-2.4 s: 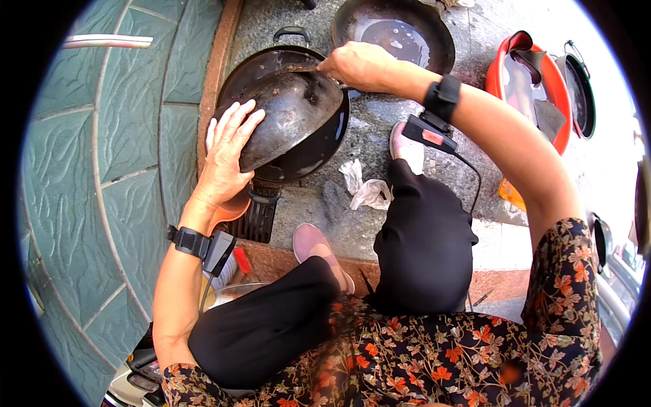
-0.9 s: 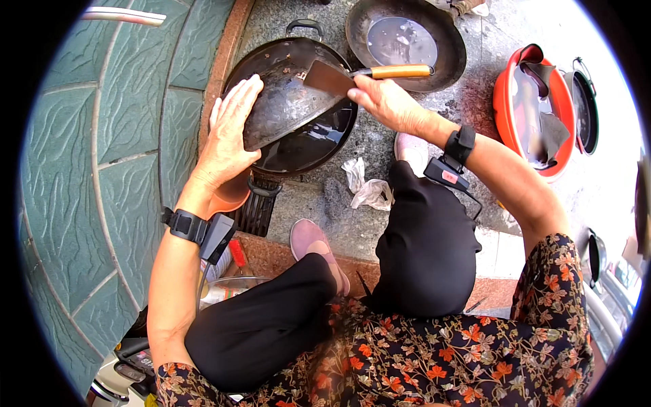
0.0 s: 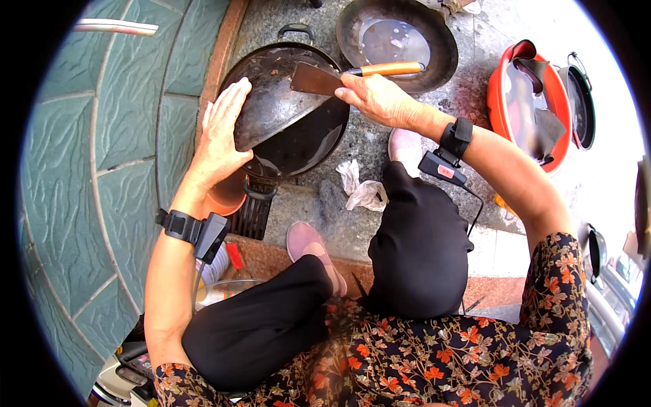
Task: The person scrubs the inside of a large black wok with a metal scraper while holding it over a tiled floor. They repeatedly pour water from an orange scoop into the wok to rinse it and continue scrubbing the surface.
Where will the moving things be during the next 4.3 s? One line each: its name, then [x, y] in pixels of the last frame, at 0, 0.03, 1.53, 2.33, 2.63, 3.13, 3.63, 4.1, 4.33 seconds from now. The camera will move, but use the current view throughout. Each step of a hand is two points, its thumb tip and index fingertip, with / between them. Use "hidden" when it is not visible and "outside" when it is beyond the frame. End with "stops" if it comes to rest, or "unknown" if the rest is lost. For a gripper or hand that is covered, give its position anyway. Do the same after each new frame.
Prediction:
black wok with orange wooden handle: [278, 102] [279, 100] [280, 95] [276, 96] [275, 96] [261, 97] [272, 92] stops
flat brown metal scraper: [316, 80] [320, 77] [324, 63] [301, 79] [319, 65] [293, 93] [349, 62] [323, 75] [307, 91]
right hand: [341, 96]/[351, 92] [341, 93]/[352, 90] [337, 92]/[348, 88] [322, 95]/[337, 93] [335, 87]/[345, 83] [320, 98]/[335, 98] [374, 81]/[371, 72] [361, 95]/[351, 85] [342, 104]/[345, 99]

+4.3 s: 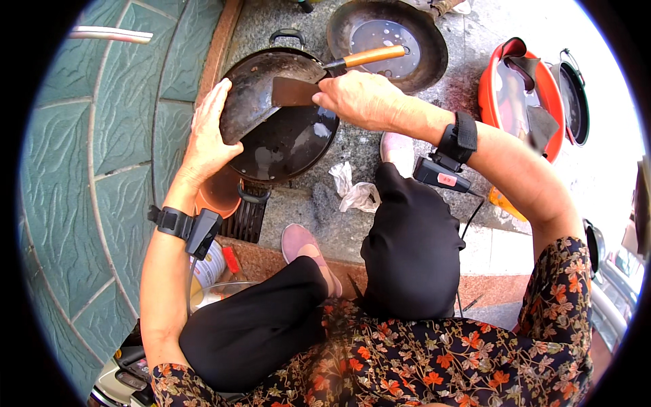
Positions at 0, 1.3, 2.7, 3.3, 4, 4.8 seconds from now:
black wok with orange wooden handle: [258, 95] [259, 94] [270, 103] [275, 122] [262, 127] [257, 130]
flat brown metal scraper: [296, 93] [337, 105] [300, 60] [317, 70] [276, 77] [273, 83]
left hand: [236, 140]/[230, 80] [233, 143]/[221, 85] [238, 151]/[231, 92] [254, 171]/[249, 117] [255, 170]/[250, 119] [257, 175]/[250, 124]
right hand: [331, 104]/[334, 99] [366, 110]/[359, 103] [317, 81]/[323, 78] [343, 86]/[333, 74] [296, 67]/[283, 67] [291, 70]/[277, 73]

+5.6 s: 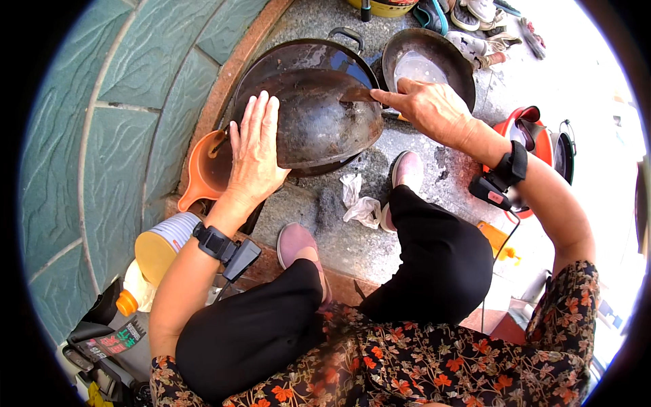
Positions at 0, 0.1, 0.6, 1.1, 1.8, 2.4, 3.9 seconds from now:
flat brown metal scraper: [357, 96] [343, 89] [304, 86] [292, 77] [369, 112] [341, 94] [358, 80]
left hand: [294, 155]/[273, 97] [288, 156]/[275, 98] [280, 153]/[273, 100] [271, 148]/[274, 94] [270, 146]/[269, 94] [272, 145]/[269, 94] [281, 150]/[266, 92]
right hand: [401, 106]/[376, 91] [391, 99]/[365, 86] [346, 85]/[323, 79] [322, 68]/[302, 65] [409, 120]/[375, 105] [387, 106]/[355, 92] [371, 88]/[362, 83]

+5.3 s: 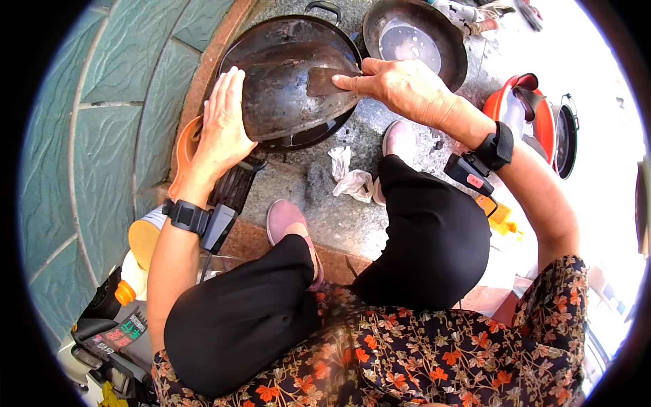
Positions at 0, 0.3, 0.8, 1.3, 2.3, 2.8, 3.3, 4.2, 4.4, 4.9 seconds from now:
flat brown metal scraper: [325, 81] [311, 89] [310, 80] [358, 62] [378, 84] [371, 88] [360, 94] [302, 108] [312, 78] [367, 89]
right hand: [374, 91]/[343, 79] [374, 92]/[332, 81] [351, 78]/[314, 74] [385, 77]/[372, 52] [392, 98]/[397, 82] [388, 100]/[392, 82] [378, 106]/[383, 89] [329, 117]/[326, 94] [335, 92]/[340, 70] [375, 101]/[383, 102]

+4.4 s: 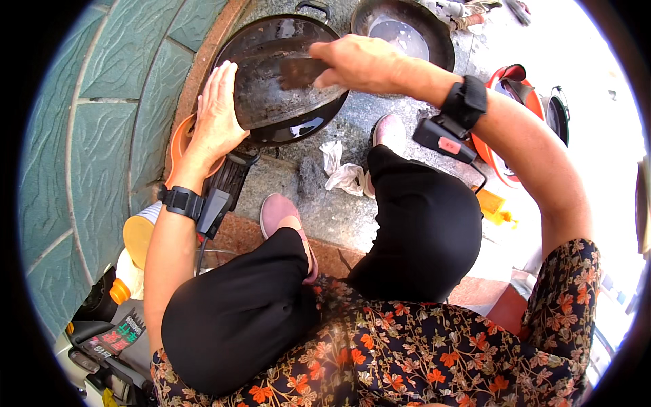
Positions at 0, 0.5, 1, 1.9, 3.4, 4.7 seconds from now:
flat brown metal scraper: [301, 72] [356, 83] [342, 81] [328, 75] [342, 73] [342, 72]
right hand: [324, 85]/[328, 64] [364, 94]/[372, 95] [354, 92]/[363, 81] [337, 86]/[349, 83] [355, 93]/[341, 73] [356, 80]/[345, 67]

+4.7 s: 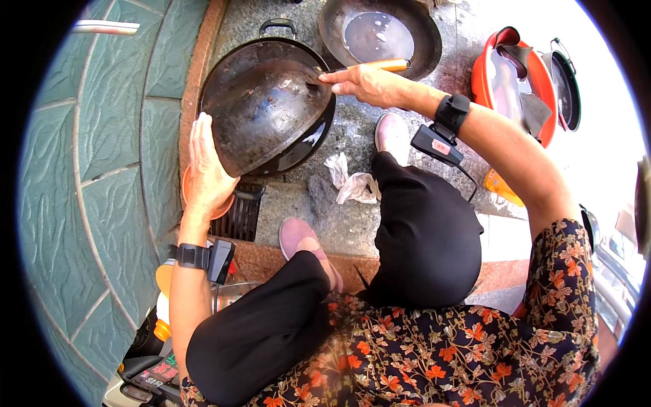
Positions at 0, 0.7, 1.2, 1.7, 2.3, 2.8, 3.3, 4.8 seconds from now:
flat brown metal scraper: [318, 88] [321, 84] [321, 96] [337, 94] [338, 91] [351, 87] [345, 86] [351, 92]
right hand: [334, 93]/[321, 81] [334, 93]/[323, 82] [339, 107]/[319, 89] [350, 108]/[332, 90] [352, 104]/[331, 85] [367, 97]/[352, 70] [368, 85]/[358, 76] [371, 100]/[355, 78]

